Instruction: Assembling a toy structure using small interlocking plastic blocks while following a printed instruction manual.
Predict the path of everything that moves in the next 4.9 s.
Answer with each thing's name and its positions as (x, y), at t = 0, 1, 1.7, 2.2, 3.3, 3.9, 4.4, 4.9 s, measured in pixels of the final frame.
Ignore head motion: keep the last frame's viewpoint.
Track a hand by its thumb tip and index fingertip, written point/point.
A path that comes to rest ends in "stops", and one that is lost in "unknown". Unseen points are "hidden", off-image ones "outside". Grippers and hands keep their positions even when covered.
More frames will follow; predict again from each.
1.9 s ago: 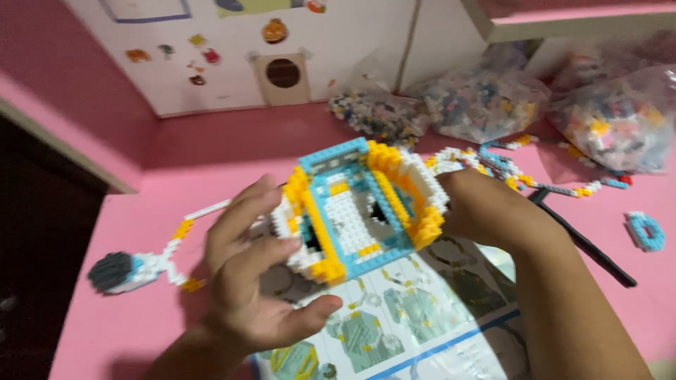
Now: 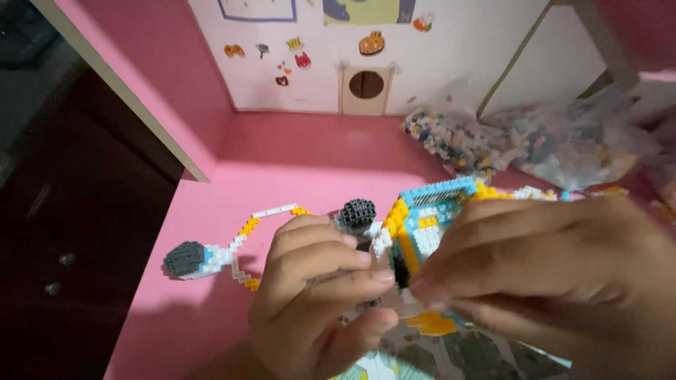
yellow, blue and white block structure: (444, 248) (447, 251) (444, 249) (442, 239) (453, 258) (459, 267) (461, 264) (451, 264)
small black toy hammer: (645, 290) (645, 290) (645, 290) (645, 290) (645, 290) (651, 299) (602, 276) (527, 253)
left hand: (385, 314)/(384, 279) (406, 300)/(388, 309) (384, 287)/(395, 301) (385, 288)/(396, 305) (390, 339)/(369, 213) (426, 347)/(383, 217) (437, 341)/(388, 216) (429, 348)/(385, 214)

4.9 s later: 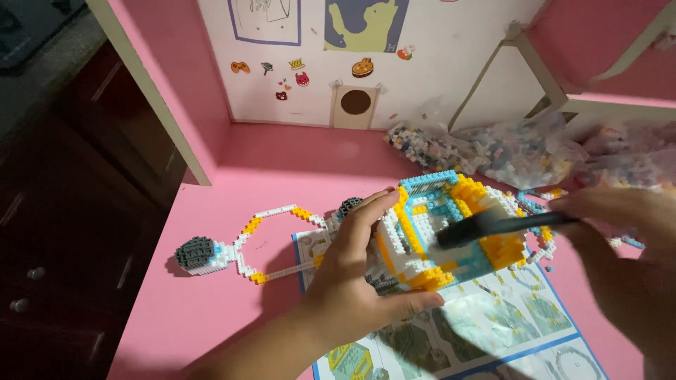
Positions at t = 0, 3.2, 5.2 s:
yellow, blue and white block structure: (449, 230) (444, 228) (414, 213)
small black toy hammer: (502, 225) (549, 270) (549, 270)
left hand: (434, 300)/(393, 195) (428, 299)/(378, 191) (386, 245)/(370, 180)
right hand: (562, 212)/(564, 199) (566, 241)/(562, 226) unknown

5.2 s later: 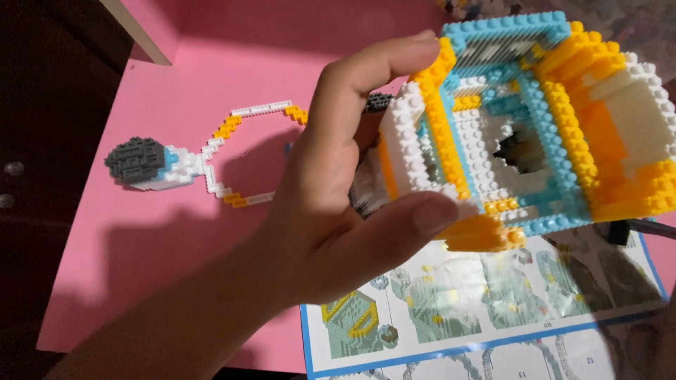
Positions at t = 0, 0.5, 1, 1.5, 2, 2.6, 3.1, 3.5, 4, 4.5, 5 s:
yellow, blue and white block structure: (523, 137) (529, 129) (542, 197) (500, 220) (508, 214) (512, 214) (521, 201) (579, 163) (562, 166) stops
small black toy hammer: (642, 229) (642, 229) (642, 229) (642, 229) (642, 229) (642, 229) (642, 229) (642, 229) outside hidden hidden
left hand: (447, 207)/(425, 57) (450, 223)/(427, 48) (456, 257)/(435, 71) (464, 266)/(420, 77) (476, 259)/(453, 65) (484, 254)/(468, 66) (473, 260)/(444, 67) (494, 288)/(441, 75) (484, 286)/(430, 136) (490, 292)/(438, 154) (493, 293)/(434, 155)

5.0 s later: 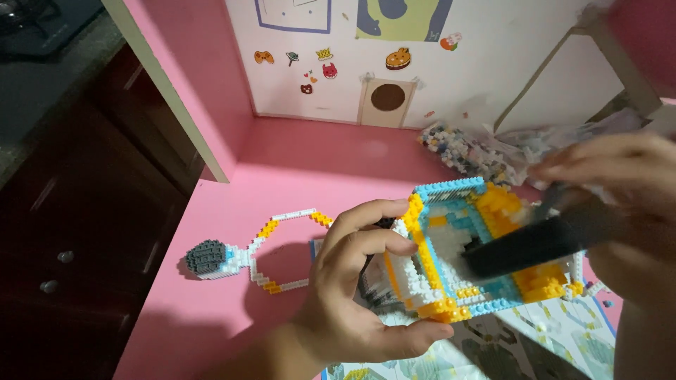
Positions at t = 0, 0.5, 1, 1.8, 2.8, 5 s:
small black toy hammer: (549, 232) (492, 244) (462, 252) (508, 219) (487, 250) (513, 329)
left hand: (446, 329)/(403, 244) (445, 332)/(406, 251) (444, 332)/(396, 207) (450, 345)/(395, 193) (453, 338)/(394, 191) (437, 328)/(400, 211)
right hand: (561, 207)/(553, 184) (538, 200)/(520, 192) (521, 194)/(511, 183) (523, 179)/(523, 177) (516, 202)/(518, 197) (529, 287)/(521, 225)

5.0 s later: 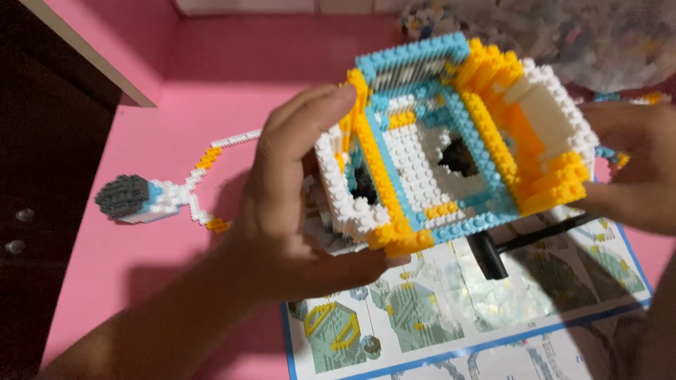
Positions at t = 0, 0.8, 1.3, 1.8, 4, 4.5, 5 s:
yellow, blue and white block structure: (449, 148) (464, 155) (467, 145) (467, 152) (429, 148) (439, 145) (440, 147)
left hand: (400, 259)/(338, 102) (411, 294)/(408, 250) (401, 243)/(433, 233) (406, 317)/(359, 162) (360, 228)/(337, 135) (358, 229)/(336, 136) (337, 247)/(326, 151)
right hand: (530, 199)/(526, 125) (463, 206)/(464, 123) (471, 217)/(467, 144) (469, 207)/(467, 133) unknown

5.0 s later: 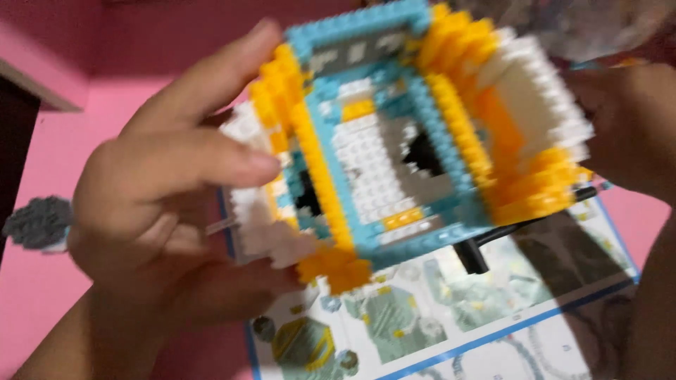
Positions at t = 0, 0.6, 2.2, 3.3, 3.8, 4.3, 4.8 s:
yellow, blue and white block structure: (401, 148) (423, 161) (400, 160) stops
curved white and yellow block strip: hidden (546, 88) outside (451, 373) outside (533, 151) (529, 174)
short white block strip: hidden hidden hidden (414, 323) (420, 322) (404, 328) (407, 312)
left hand: (286, 280)/(261, 159) (307, 275)/(262, 170) outside (403, 332)/(411, 321) (401, 325)/(410, 320) (409, 347)/(371, 322) (408, 338)/(380, 318)

